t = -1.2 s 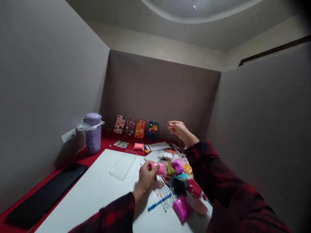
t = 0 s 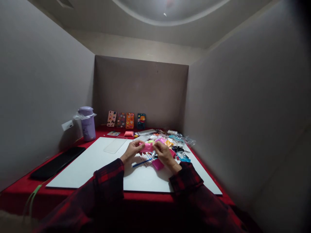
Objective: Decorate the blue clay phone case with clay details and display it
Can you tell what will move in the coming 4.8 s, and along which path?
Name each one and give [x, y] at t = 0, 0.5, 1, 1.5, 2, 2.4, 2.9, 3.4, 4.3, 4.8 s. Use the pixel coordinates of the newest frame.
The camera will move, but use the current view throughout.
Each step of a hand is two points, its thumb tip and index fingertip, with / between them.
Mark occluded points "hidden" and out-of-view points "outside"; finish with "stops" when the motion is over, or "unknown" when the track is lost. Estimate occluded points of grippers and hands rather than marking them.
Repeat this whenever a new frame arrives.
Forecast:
bright pink clay packet: [148, 147] [145, 150] [144, 150] [144, 149] [138, 145] [134, 143] [134, 144] [135, 144] [134, 145] [129, 144]
purple clay packet: [161, 140] [161, 140] [161, 140] [161, 140] [161, 140] [161, 140] [158, 142] [159, 140] [149, 154] [149, 153]
left hand: [147, 144]/[145, 146] [149, 150]/[147, 147] [146, 146]/[145, 147] [148, 149]/[146, 149] [141, 142]/[140, 142] [136, 140]/[135, 140] [136, 141]/[135, 140] [136, 141]/[135, 140] [138, 142]/[137, 141] [144, 148]/[142, 149]
right hand: [154, 146]/[154, 149] [150, 148]/[152, 151] [150, 149]/[151, 151] [149, 149]/[150, 149] [172, 136]/[171, 139] [171, 141]/[173, 142] [161, 140]/[162, 139] [161, 140]/[162, 140] [156, 143]/[156, 142] [151, 155]/[150, 152]

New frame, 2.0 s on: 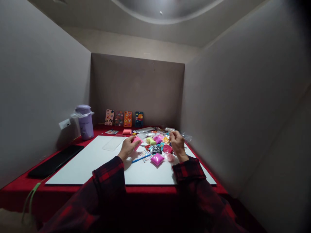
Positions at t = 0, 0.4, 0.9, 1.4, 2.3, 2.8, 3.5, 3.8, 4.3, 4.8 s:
bright pink clay packet: [137, 142] [133, 140] [133, 141] [133, 141] [133, 142] [128, 141] stops
purple clay packet: [158, 139] [158, 139] [156, 139] [157, 137] [147, 150] [147, 150] [147, 144] stops
left hand: [140, 139]/[139, 139] [135, 138]/[134, 137] [134, 139]/[133, 138] [134, 138]/[133, 138] [137, 140]/[136, 138] [142, 145]/[141, 146] [147, 147]/[146, 146] [145, 145]/[144, 147] stops
right hand: [170, 133]/[169, 136] [169, 138]/[170, 139] [159, 138]/[160, 136] [159, 137]/[160, 137] [154, 139]/[154, 139] [149, 152]/[148, 148] [147, 147]/[147, 144] [147, 147]/[146, 144] [149, 144]/[147, 143] [149, 145]/[147, 143]

